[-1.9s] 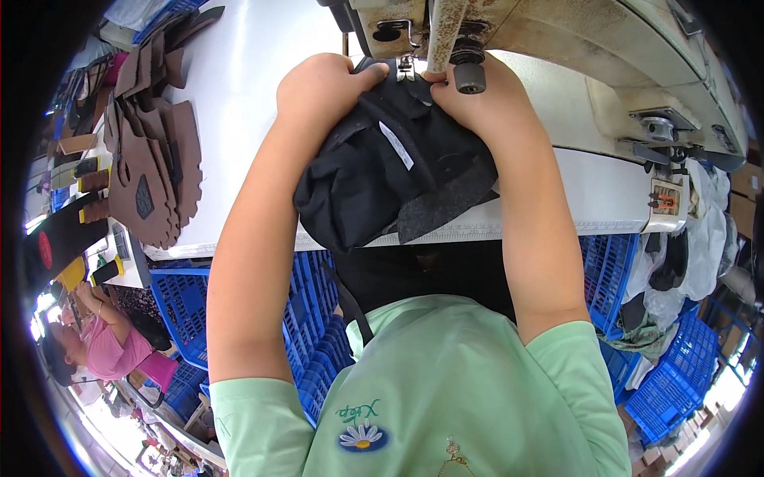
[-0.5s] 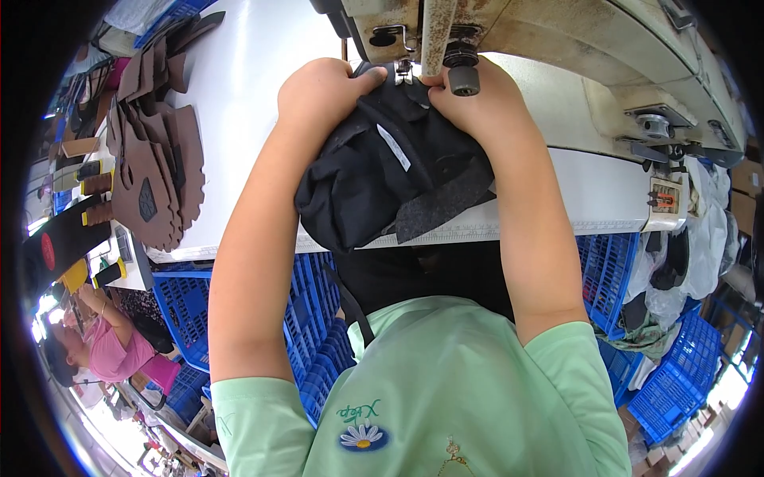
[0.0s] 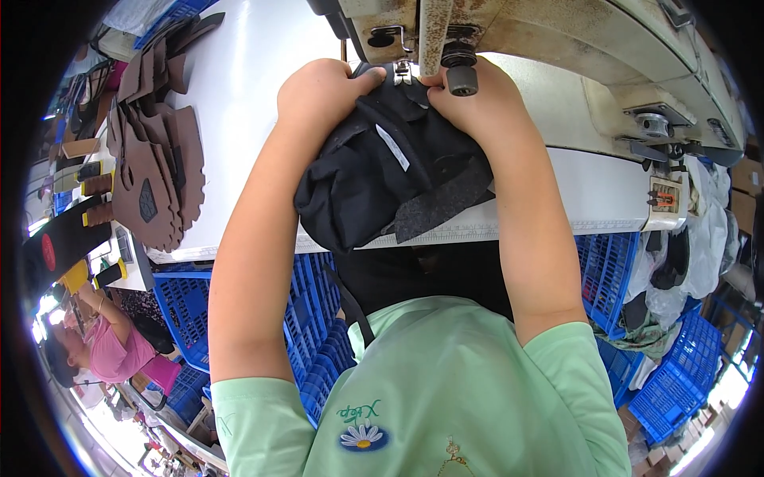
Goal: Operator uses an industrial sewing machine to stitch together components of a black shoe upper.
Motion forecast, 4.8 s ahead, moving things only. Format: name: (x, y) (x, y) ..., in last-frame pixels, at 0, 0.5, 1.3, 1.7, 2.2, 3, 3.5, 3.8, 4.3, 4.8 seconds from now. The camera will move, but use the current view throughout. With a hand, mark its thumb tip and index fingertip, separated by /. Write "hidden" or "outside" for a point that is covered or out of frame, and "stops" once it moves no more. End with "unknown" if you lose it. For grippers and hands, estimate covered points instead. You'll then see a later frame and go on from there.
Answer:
black shoe upper: (390, 162) (390, 163) (365, 162) (368, 161) (366, 150) (359, 133) (356, 126) (357, 128) (347, 118) (346, 100)
left hand: (382, 75)/(343, 98) (382, 75)/(344, 96) (357, 107)/(333, 107) (352, 107)/(326, 107) (340, 100)/(324, 97) (334, 77)/(325, 72) (334, 70)/(326, 67) (352, 77)/(342, 68) (347, 63)/(339, 53) (347, 11)/(368, 6)
right hand: (433, 90)/(432, 77) (430, 96)/(434, 82) (422, 97)/(432, 96) (422, 94)/(434, 93) (421, 94)/(439, 92) (416, 79)/(425, 76) (423, 84)/(434, 83) (427, 87)/(434, 83) (419, 101)/(429, 103) (412, 102)/(422, 93)

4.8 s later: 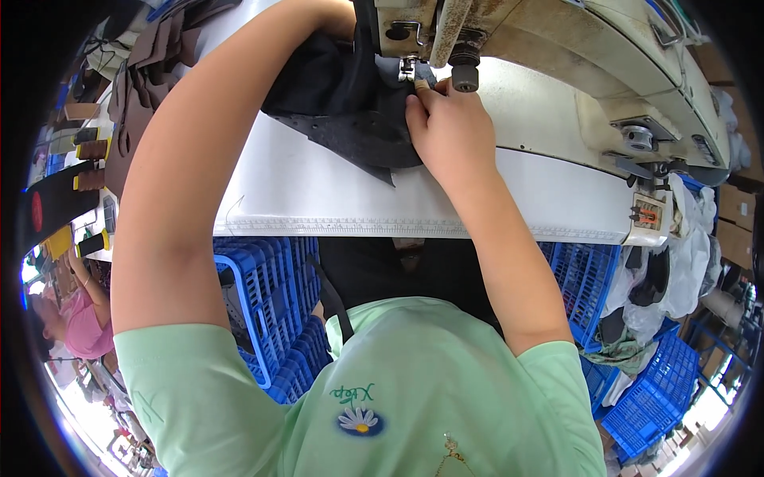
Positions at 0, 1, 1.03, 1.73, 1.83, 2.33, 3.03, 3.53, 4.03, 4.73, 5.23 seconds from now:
black shoe upper: (351, 93) (337, 80) (339, 79) (332, 80) (329, 79) (324, 82) (333, 75) (334, 68) (333, 62) (334, 66) (337, 54)
left hand: (364, 10)/(384, 7) (415, 126)/(417, 96) (416, 127)/(415, 98) (405, 125)/(415, 111) (401, 126)/(414, 110) (394, 135)/(416, 111) (402, 125)/(416, 107) (395, 112)/(404, 109) (385, 112)/(402, 102) (363, 121)/(391, 106) (362, 107)/(389, 94)
right hand: (414, 101)/(424, 94) (438, 100)/(438, 96) (440, 104)/(434, 94) (455, 123)/(436, 105) (453, 123)/(438, 105) (449, 131)/(427, 110) (448, 125)/(427, 104) (434, 124)/(420, 105) (431, 119)/(418, 100) (431, 132)/(420, 109) (423, 126)/(416, 100)

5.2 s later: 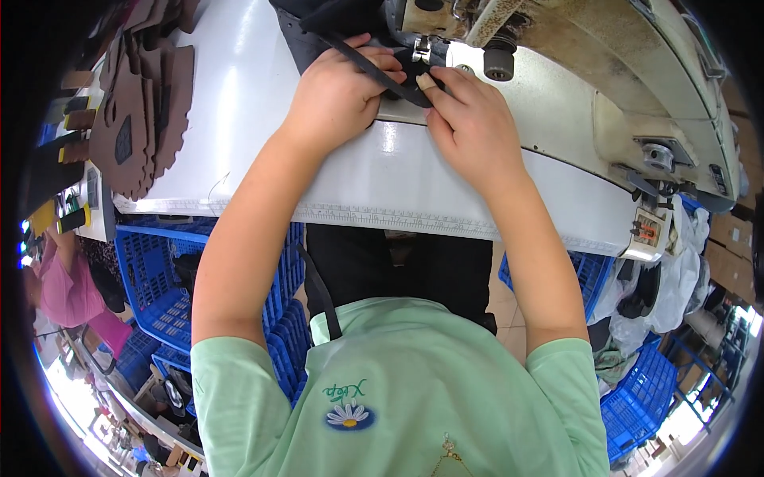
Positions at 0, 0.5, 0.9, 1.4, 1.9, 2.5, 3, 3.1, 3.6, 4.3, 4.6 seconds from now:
black shoe upper: (346, 26) (354, 31) (352, 20) (350, 24) (350, 20) (347, 11) (338, 14) (335, 15) (332, 17) (322, 22) (315, 27)
left hand: (367, 85)/(398, 74) (368, 119)/(391, 100) (367, 75)/(391, 61) (353, 87)/(392, 75) (362, 88)/(390, 80) (364, 76)/(392, 64) (366, 76)/(392, 63) (371, 74)/(395, 60) (377, 70)/(388, 65) (383, 73)/(395, 65) (387, 80)/(395, 65)
right hand: (432, 113)/(428, 84) (435, 106)/(425, 80) (433, 111)/(418, 91) (417, 122)/(419, 94) (405, 128)/(422, 91) (409, 124)/(418, 92) stops

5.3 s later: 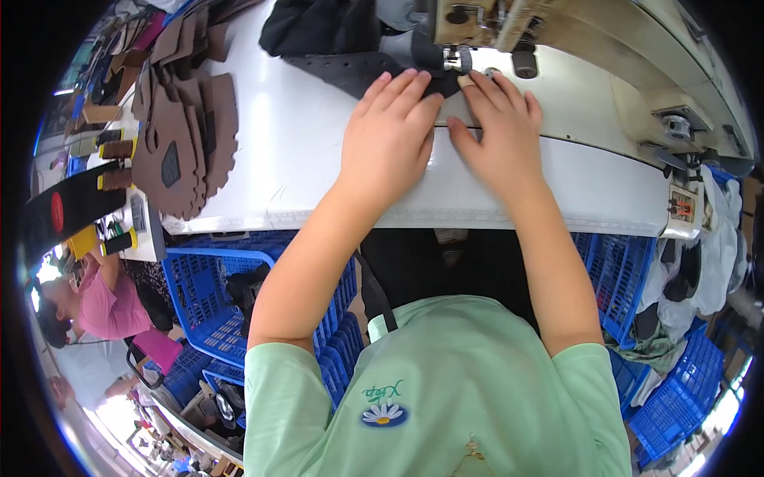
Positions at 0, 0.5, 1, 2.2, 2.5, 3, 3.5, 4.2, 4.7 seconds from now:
black shoe upper: (352, 45) (361, 56) (372, 35) (384, 23) (374, 26) (365, 29) (354, 46) (342, 67) (352, 67)
left hand: (421, 119)/(433, 94) (315, 81)/(309, 68) (334, 39)/(350, 26) outside outside outside (333, 51)/(317, 27) (322, 79)/(327, 76) (332, 161)/(293, 107)
right hand: (455, 122)/(466, 83) (431, 134)/(425, 100) (431, 135)/(424, 101) (431, 138)/(423, 105) (423, 141)/(416, 109) (424, 139)/(417, 108) (422, 138)/(419, 101) (374, 163)/(364, 114) (370, 147)/(356, 111)

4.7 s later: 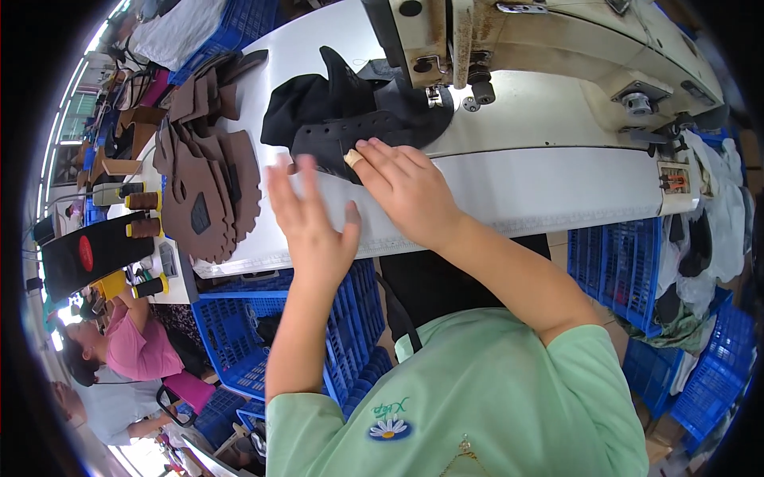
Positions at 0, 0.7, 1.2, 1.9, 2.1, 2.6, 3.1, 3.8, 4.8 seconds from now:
black shoe upper: (349, 119) (351, 126) (354, 122) (350, 121) (348, 120) (346, 120) (350, 131) (354, 148) (371, 152)
left hand: (344, 201)/(306, 158) (356, 173)/(374, 141) (356, 174)/(377, 136) (356, 171)/(375, 148) (358, 167)/(375, 143) (359, 166)/(380, 141) (377, 174)/(387, 150) (400, 181)/(407, 157) (427, 171)/(429, 146)
right hand: (374, 184)/(358, 156) (399, 196)/(389, 175) (421, 157)/(412, 136) (424, 160)/(419, 143) (424, 159)/(419, 142) (429, 158)/(421, 138) (431, 149)/(428, 131) (434, 153)/(428, 136) (458, 135)/(449, 128)

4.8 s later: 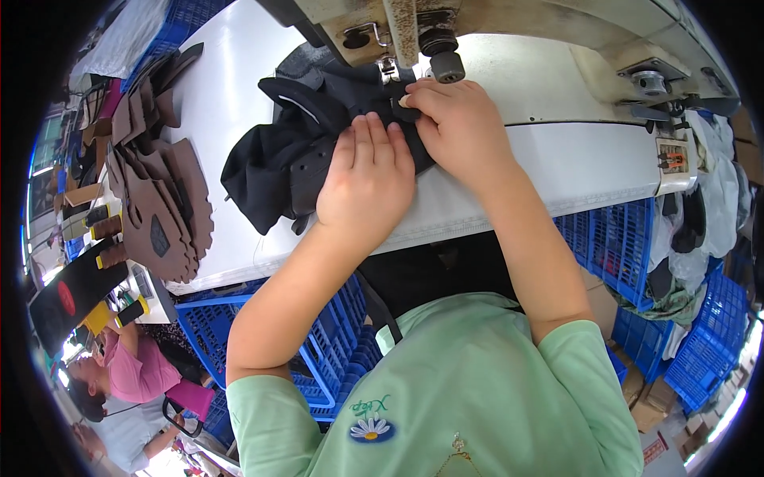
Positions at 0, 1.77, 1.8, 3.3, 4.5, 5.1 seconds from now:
black shoe upper: (320, 145) (321, 126) (325, 124) (317, 136) (319, 134) (325, 129)
left hand: (388, 159)/(389, 130) (384, 171)/(401, 122) (373, 175)/(388, 123) (375, 163)/(389, 130) (380, 162)/(392, 131) (391, 148)/(394, 121)
right hand: (424, 113)/(412, 105) (431, 149)/(421, 136) (430, 149)/(421, 136) (418, 116)/(409, 105) (441, 116)/(416, 108) (443, 105)/(420, 96)

